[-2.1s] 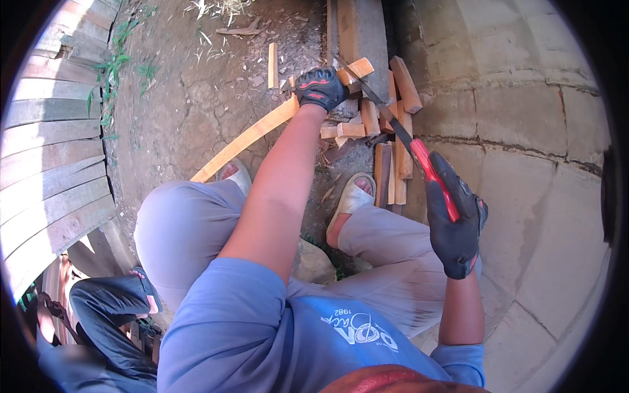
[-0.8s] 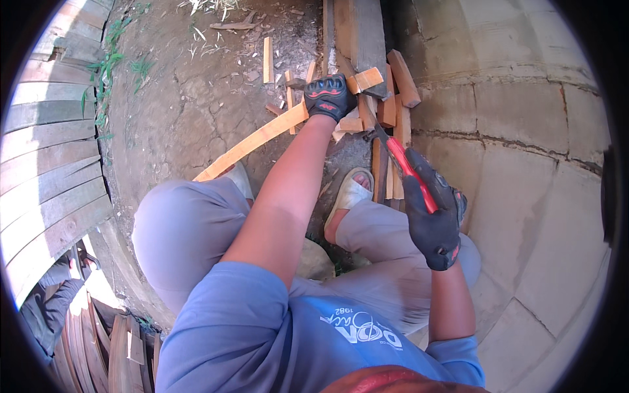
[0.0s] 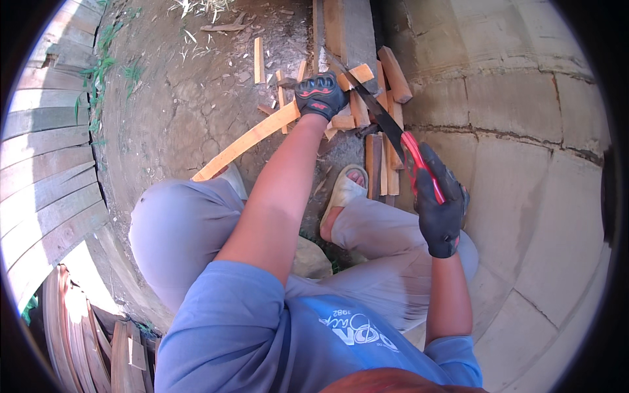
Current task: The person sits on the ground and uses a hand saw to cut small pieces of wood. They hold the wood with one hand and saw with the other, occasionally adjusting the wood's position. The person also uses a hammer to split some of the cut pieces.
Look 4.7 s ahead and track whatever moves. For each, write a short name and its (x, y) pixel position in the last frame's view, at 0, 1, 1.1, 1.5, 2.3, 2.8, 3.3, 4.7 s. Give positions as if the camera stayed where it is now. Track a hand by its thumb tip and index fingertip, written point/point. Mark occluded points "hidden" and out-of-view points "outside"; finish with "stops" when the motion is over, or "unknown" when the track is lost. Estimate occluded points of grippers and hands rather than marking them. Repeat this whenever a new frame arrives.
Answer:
hand saw with red handle and blue blade: (391, 128) (383, 123) (357, 89) (337, 77) (339, 73) (362, 79) (560, 289) (275, 289)
long curved wooden strip: (267, 127) (270, 124) (272, 125) (270, 127) (270, 130) (257, 133) (245, 76) (179, 163)
left hand: (342, 91)/(330, 85) (341, 87)/(333, 82) (343, 88)/(334, 83) (343, 89)/(334, 84) (343, 91)/(334, 85) (338, 93)/(323, 84) (291, 66)/(274, 64) (396, 76)/(377, 41)
right hand: (420, 168)/(422, 146) (426, 186)/(433, 162) (405, 139)/(409, 116) (383, 114)/(384, 92) (368, 109)/(368, 87) (380, 99)/(376, 86) (464, 223)/(482, 185) (436, 27)/(431, 18)

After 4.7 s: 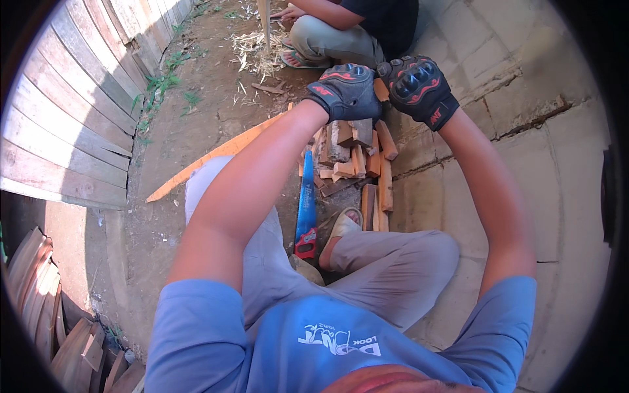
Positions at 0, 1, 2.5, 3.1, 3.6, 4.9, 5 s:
long curved wooden strip: (251, 136) (240, 135) (275, 139) (242, 128) (240, 128) (281, 150) (284, 154)
left hand: (373, 102)/(366, 90) (385, 101)/(376, 85) (383, 113)/(377, 99) (379, 94)/(373, 80) (366, 119)/(363, 109) (394, 151)/(383, 136) (391, 154)/(384, 140)
right hand: (389, 79)/(387, 76) (416, 62)/(399, 47) (411, 124)/(409, 100) (403, 73)/(397, 63) (399, 94)/(398, 86) (414, 142)/(415, 133) (416, 156)/(417, 143)

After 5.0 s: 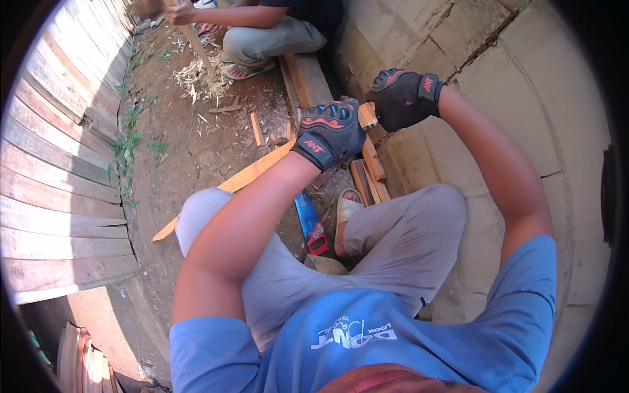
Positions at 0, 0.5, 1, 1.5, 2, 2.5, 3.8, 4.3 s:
long curved wooden strip: (258, 168) (277, 147) (297, 144) (278, 159) (283, 156) (291, 152) (285, 152) (279, 149)
left hand: (359, 128)/(348, 117) (370, 129)/(347, 119) (370, 131)/(340, 116) (356, 136)/(338, 118) (342, 142)/(340, 129) (338, 150)/(336, 138) (339, 137)/(334, 128) (333, 131)/(324, 118)
right hand: (384, 121)/(380, 107) (407, 64)/(389, 63) (375, 100)/(370, 104) (378, 92)/(372, 104) (375, 102)/(370, 109) (370, 104)/(365, 104) (374, 96)/(370, 95) (382, 91)/(382, 87)

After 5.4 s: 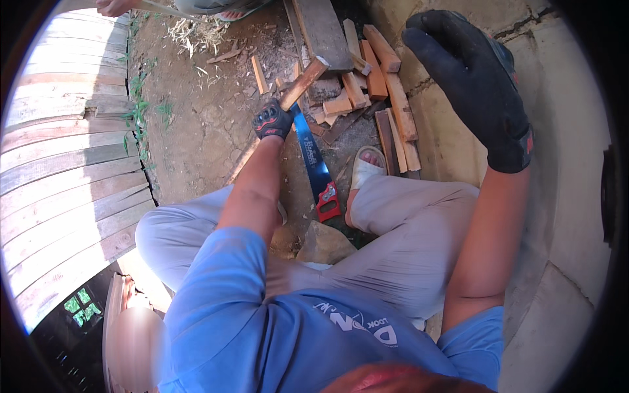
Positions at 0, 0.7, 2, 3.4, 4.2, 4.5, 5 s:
long curved wooden strip: (263, 133) (269, 135) (265, 134) (261, 106) (263, 120) (264, 121) (281, 132)
left hand: (293, 101)/(281, 99) (287, 119)/(280, 111) (297, 109)/(289, 104) (302, 83)/(282, 79) (297, 100)/(283, 94) (297, 97)/(282, 87) (311, 108)/(303, 102)
right hand: (425, 45)/(428, 33) (428, 53)/(431, 44) (416, 73)/(421, 60) (423, 77)/(426, 69) (424, 84)/(424, 68) (417, 85)/(418, 70) (413, 86)/(417, 64)

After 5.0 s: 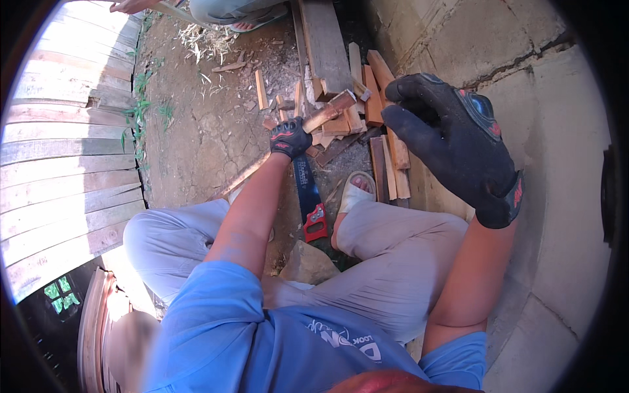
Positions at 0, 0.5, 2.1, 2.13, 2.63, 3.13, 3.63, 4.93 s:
long curved wooden strip: (273, 152) (254, 133) (257, 137) (254, 137) (254, 138) (257, 140) (199, 114) (273, 124)
left hand: (304, 130)/(297, 124) (285, 117)/(278, 106) (287, 113)/(279, 104) (286, 114)/(278, 103) (289, 115)/(284, 107) (302, 120)/(281, 108) (246, 87)/(228, 80) (324, 104)/(309, 92)
right hand: (392, 117)/(399, 94) (396, 122)/(402, 97) (394, 123)/(398, 92) (396, 120)/(401, 90) (396, 120)/(404, 100) (437, 74)/(441, 62) (428, 71)/(441, 67) (386, 140)/(408, 144)

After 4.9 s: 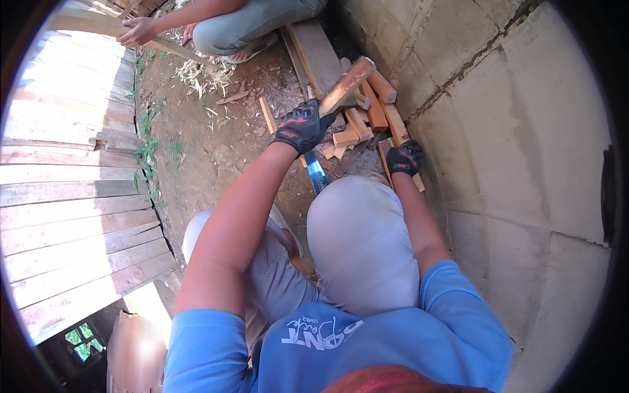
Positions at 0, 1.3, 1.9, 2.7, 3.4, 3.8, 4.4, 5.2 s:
long curved wooden strip: (290, 142) (286, 140) (288, 139) (291, 154) (285, 160) (284, 156) (281, 161) (279, 158)
straight orange wooden block: (396, 125) (396, 122) (384, 123) (345, 55) (557, 64) (286, 94) (283, 110) (397, 157)
left hand: (334, 116)/(317, 108) (325, 118)/(310, 104) (326, 113)/(311, 105) (329, 130)/(322, 115) (335, 128)/(324, 118) (336, 126)/(324, 114) (338, 130)/(330, 119) (328, 132)/(321, 119)
right hand: (390, 142)/(410, 141) (396, 144)/(409, 138) (401, 145)/(406, 141) (404, 143)/(415, 135) (508, 41)/(501, 24) (390, 140)/(398, 142) (390, 139)/(395, 140) (419, 219)/(431, 214)

